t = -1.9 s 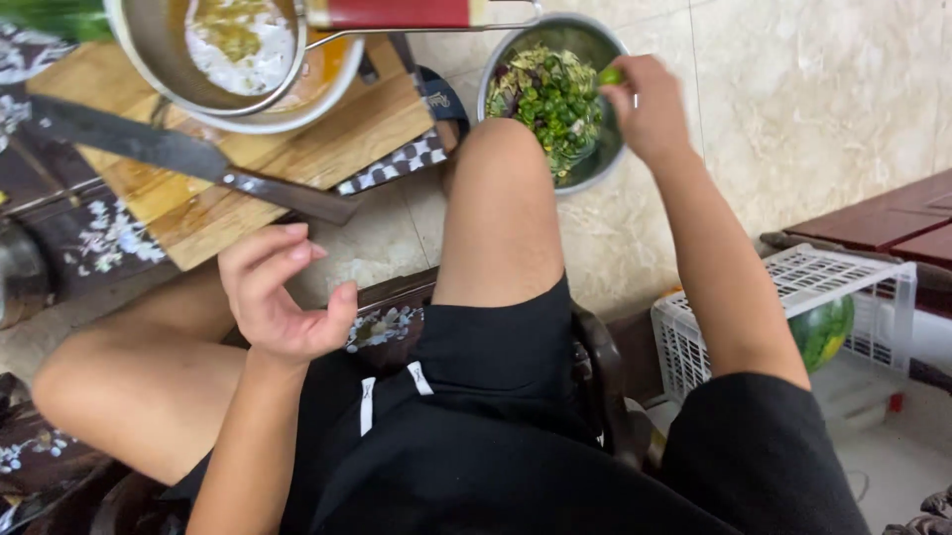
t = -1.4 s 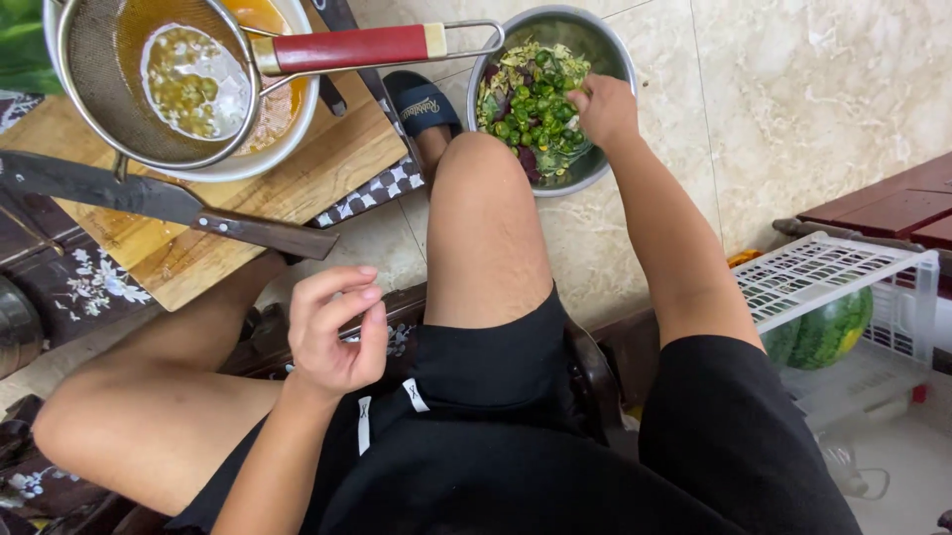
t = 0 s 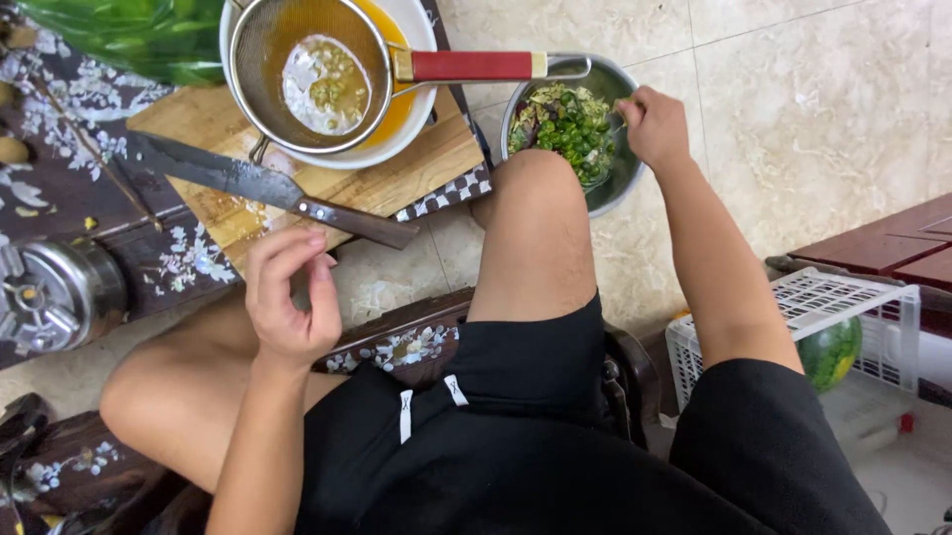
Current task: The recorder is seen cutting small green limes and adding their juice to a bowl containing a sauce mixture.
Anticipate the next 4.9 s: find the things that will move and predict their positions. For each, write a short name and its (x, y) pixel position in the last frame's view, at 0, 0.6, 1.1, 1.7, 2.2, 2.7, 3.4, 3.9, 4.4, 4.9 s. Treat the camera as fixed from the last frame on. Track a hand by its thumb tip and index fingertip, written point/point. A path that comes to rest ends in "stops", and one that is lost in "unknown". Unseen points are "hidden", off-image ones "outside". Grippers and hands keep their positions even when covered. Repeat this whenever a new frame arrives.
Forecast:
knife with wooden handle: (271, 187) (271, 187) (271, 187) (271, 187) (271, 187) (290, 212) (311, 222) (348, 208) (281, 183) (281, 183)
small green lime: hidden hidden hidden (168, 87) (330, 282) (257, 245) (270, 235) (271, 239) (303, 256) (316, 88)
left hand: (315, 258)/(310, 240) (267, 246)/(231, 228) (228, 216)/(179, 190) (262, 245)/(210, 219) (331, 300)/(303, 284) (274, 250)/(246, 232) (274, 246)/(249, 224) (275, 247)/(251, 234) (308, 276)/(280, 254) (314, 297)/(276, 228)
right hand: (620, 102)/(632, 106) outside unknown

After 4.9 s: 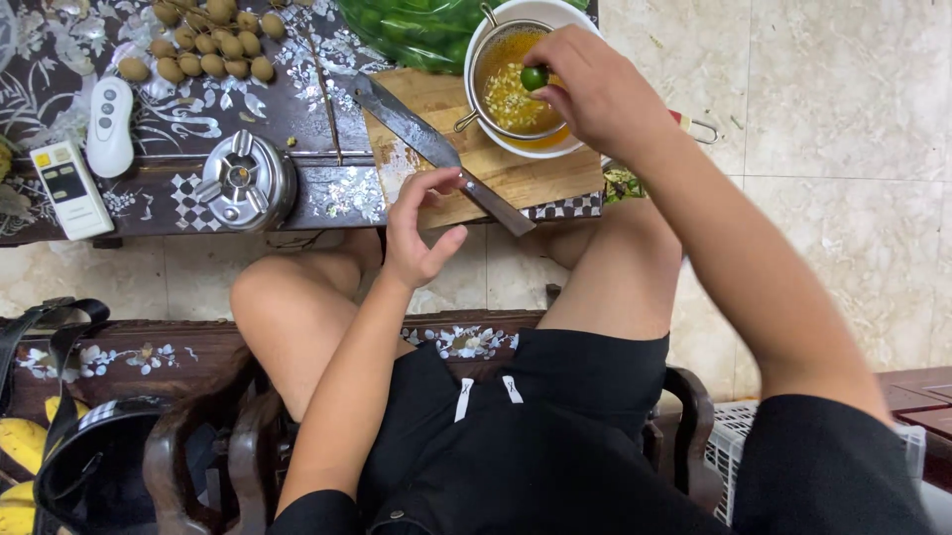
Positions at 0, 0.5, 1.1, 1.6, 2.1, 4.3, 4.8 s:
small green lime: (533, 77) (527, 72) (525, 50) hidden hidden hidden hidden
left hand: (463, 233)/(451, 173) (451, 222)/(442, 169) (456, 222)/(448, 172) (451, 216)/(443, 168) (462, 213)/(453, 168) (439, 188)/(436, 149) (446, 216)/(434, 184)
right hand: (539, 96)/(533, 59) (522, 80)/(536, 62) (529, 65)/(541, 49) (551, 69)/(563, 43) (513, 93)/(535, 82) unknown

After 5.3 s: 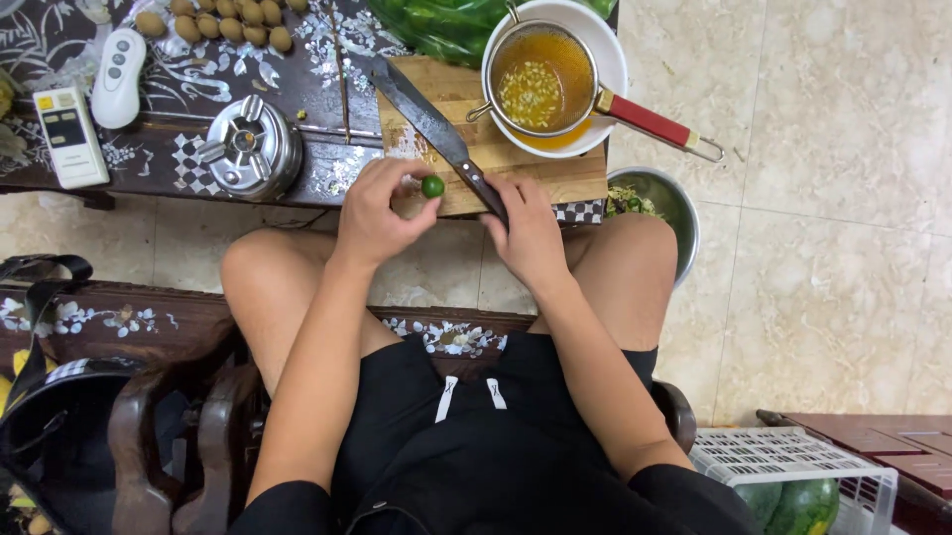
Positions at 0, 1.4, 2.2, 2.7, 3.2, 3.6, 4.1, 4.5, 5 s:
knife with wooden handle: (448, 144) (496, 189) (457, 154) stops
small green lime: (431, 186) (427, 169) (474, 201) (548, 80) (541, 67) (535, 57) (541, 63) (622, 72) (723, 84)
left hand: (435, 200)/(431, 174) (430, 178)/(422, 150) (479, 219)/(467, 189) (478, 216)/(466, 162) (471, 214)/(466, 162) (469, 213)/(465, 163) (428, 140)/(424, 107) (434, 100)/(425, 90) (413, 101)/(413, 79)
right hand: (484, 218)/(489, 172) (521, 262)/(529, 240) (492, 206)/(470, 183) (554, 98)/(546, 62) (524, 79)/(545, 68) (536, 68)/(542, 55) (540, 71)/(559, 50) (531, 71)/(554, 69) (740, 82)/(725, 91)

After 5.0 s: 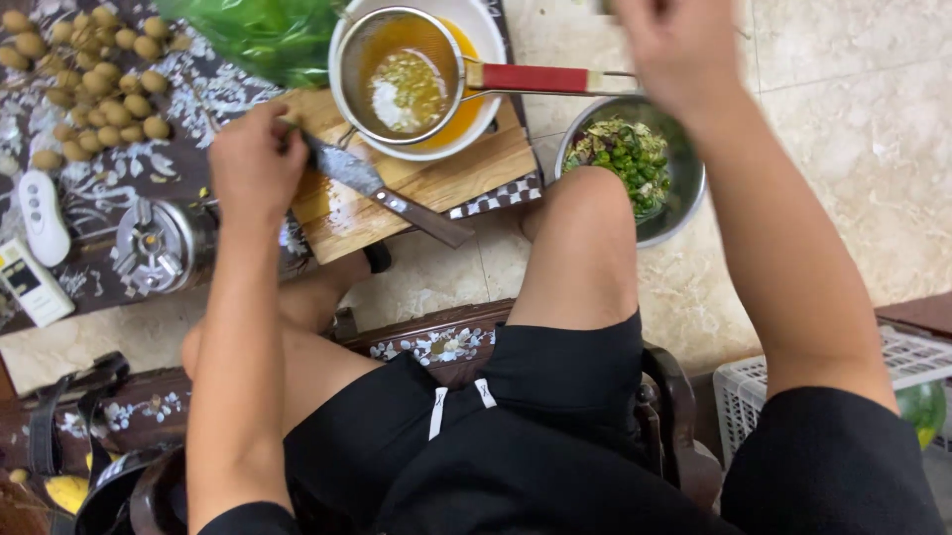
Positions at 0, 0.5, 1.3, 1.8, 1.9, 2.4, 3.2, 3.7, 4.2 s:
knife with wooden handle: (363, 178) (363, 178) (363, 178) (363, 178) (363, 178) (363, 178) (363, 189) (364, 207) (383, 239)
left hand: (294, 131)/(284, 110) (674, 161)/(685, 134) (528, 278)/(547, 253) (265, 264)/(296, 228) (243, 254)/(275, 212) (273, 200)/(256, 164) (339, 234)/(317, 220) (334, 229)/(319, 213) (332, 228)/(315, 216)
right hand: outside/(615, 12) (712, 128)/(721, 111) (648, 67)/(627, 49) unknown

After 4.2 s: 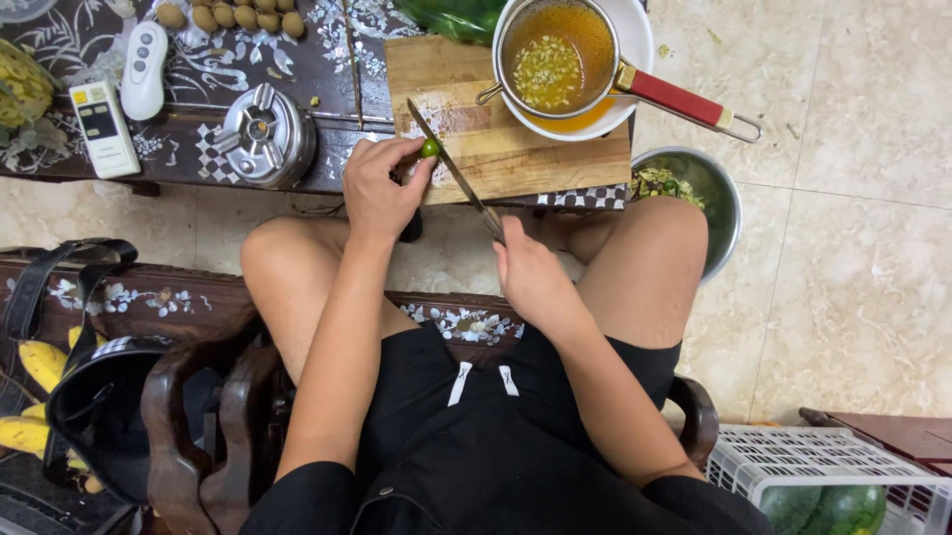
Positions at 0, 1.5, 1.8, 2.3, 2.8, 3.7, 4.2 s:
knife with wooden handle: (466, 187) (472, 136) stops
small green lime: (430, 147) (544, 51) (547, 47) (553, 41) (548, 57) (551, 39) (756, 61)
left hand: (429, 160)/(420, 144) (456, 184)/(434, 123) (457, 186)/(439, 125) (456, 188)/(446, 135) (456, 189)/(448, 136) (460, 190)/(454, 137) (456, 177)/(446, 132)
right hand: (497, 247)/(506, 229) (563, 57)/(557, 40) (544, 56)/(563, 50) (560, 52)/(568, 43) (577, 62)/(567, 54) (559, 43)/(571, 40) (789, 59)/(779, 65)

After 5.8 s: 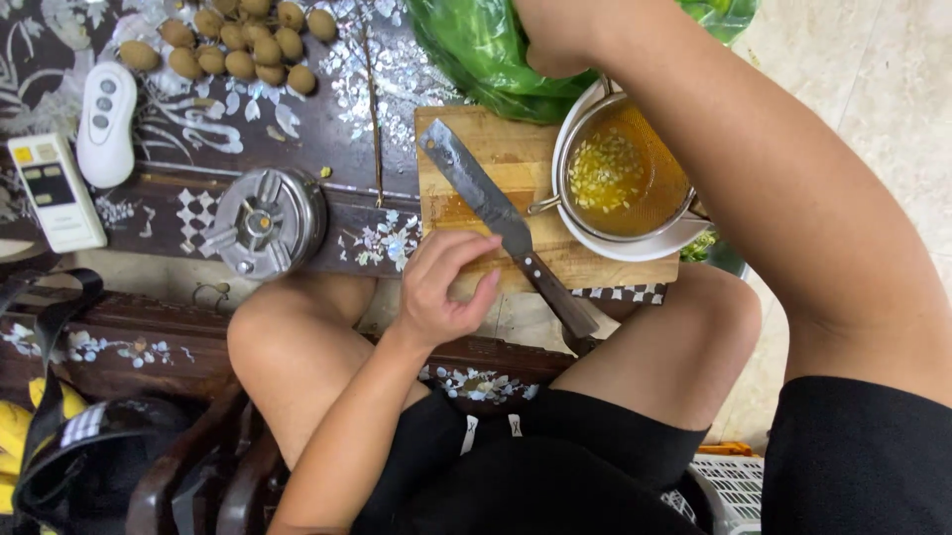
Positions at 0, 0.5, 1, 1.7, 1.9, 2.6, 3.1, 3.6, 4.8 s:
knife with wooden handle: (506, 226) (506, 226) (506, 226) (506, 226) (506, 226) (512, 212) (486, 230) (483, 245) (515, 244)
small green lime: hidden hidden hidden hidden (493, 309) (466, 242) (470, 245) (467, 244) (594, 201)
left hand: (491, 266)/(489, 240) (474, 259)/(474, 229) (474, 248)/(473, 206) (470, 266)/(463, 233) (484, 316)/(482, 290) (470, 255)/(464, 227) (464, 254)/(464, 237) (464, 251)/(461, 238) (508, 295)/(496, 244)
right hand: (549, 39)/(551, 18) outside (537, 17)/outside unknown

